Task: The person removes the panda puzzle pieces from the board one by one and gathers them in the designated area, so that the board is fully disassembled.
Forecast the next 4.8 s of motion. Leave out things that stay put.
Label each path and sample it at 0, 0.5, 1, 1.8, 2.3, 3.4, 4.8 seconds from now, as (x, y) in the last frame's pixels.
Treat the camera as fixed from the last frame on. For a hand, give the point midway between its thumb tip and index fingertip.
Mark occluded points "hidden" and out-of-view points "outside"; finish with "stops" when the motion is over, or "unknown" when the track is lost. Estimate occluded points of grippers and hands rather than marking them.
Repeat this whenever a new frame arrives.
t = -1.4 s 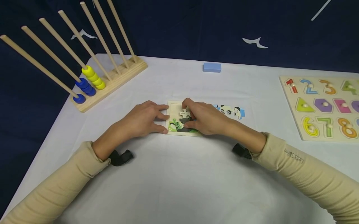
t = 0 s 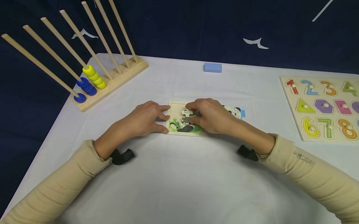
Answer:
black and white panda chest puzzle piece: (188, 117) (196, 120) (208, 123) (224, 123) (228, 123) (228, 124) hidden
right hand: (192, 115) (201, 119) (212, 123) (229, 123) (232, 123) (232, 124) (198, 121)

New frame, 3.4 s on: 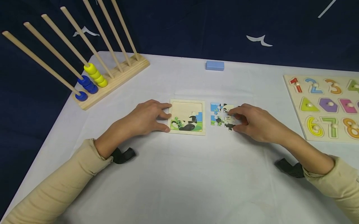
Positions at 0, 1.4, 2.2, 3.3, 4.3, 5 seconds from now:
blue and black edge puzzle piece: (198, 117) (198, 117) (198, 117) (198, 117) (203, 119) (219, 121)
right hand: (235, 123) (200, 120) (198, 120) (200, 117) (206, 120) (221, 124)

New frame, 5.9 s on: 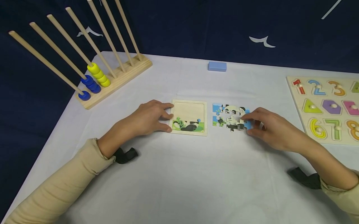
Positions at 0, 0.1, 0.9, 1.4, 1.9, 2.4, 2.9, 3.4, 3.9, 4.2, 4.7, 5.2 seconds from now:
right hand: (249, 127) (249, 127) (250, 127) (250, 127) (249, 127) (238, 123) (206, 123) (185, 125) (183, 126) (183, 124) stops

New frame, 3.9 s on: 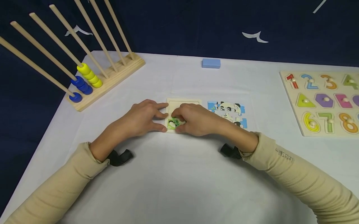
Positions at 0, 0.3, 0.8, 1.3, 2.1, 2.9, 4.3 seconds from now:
green bamboo corner puzzle piece: (173, 124) (173, 123) (173, 124) (173, 124) (173, 124) (176, 123) (208, 132)
right hand: (178, 125) (177, 123) (179, 123) (178, 122) (177, 123) (182, 123) (214, 132)

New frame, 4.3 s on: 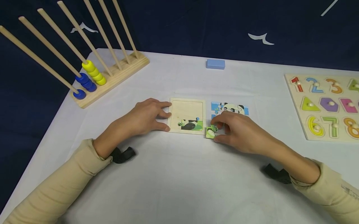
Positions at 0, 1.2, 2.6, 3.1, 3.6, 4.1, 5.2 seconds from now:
right hand: (217, 133) (222, 137) (194, 129) (194, 129) (195, 128) (194, 128) (199, 128)

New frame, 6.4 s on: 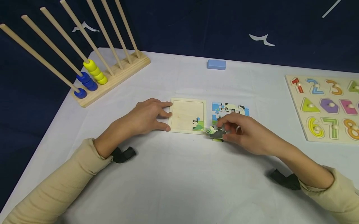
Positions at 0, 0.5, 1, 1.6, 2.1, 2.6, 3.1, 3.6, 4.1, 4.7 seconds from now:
black panda leg puzzle piece: (217, 133) (225, 137) (232, 138) (232, 139) (233, 139) (233, 138) hidden hidden hidden hidden
right hand: (225, 134) (232, 138) (240, 140) (241, 141) (240, 141) (241, 140) (227, 135) (204, 129) (203, 128) (204, 125)

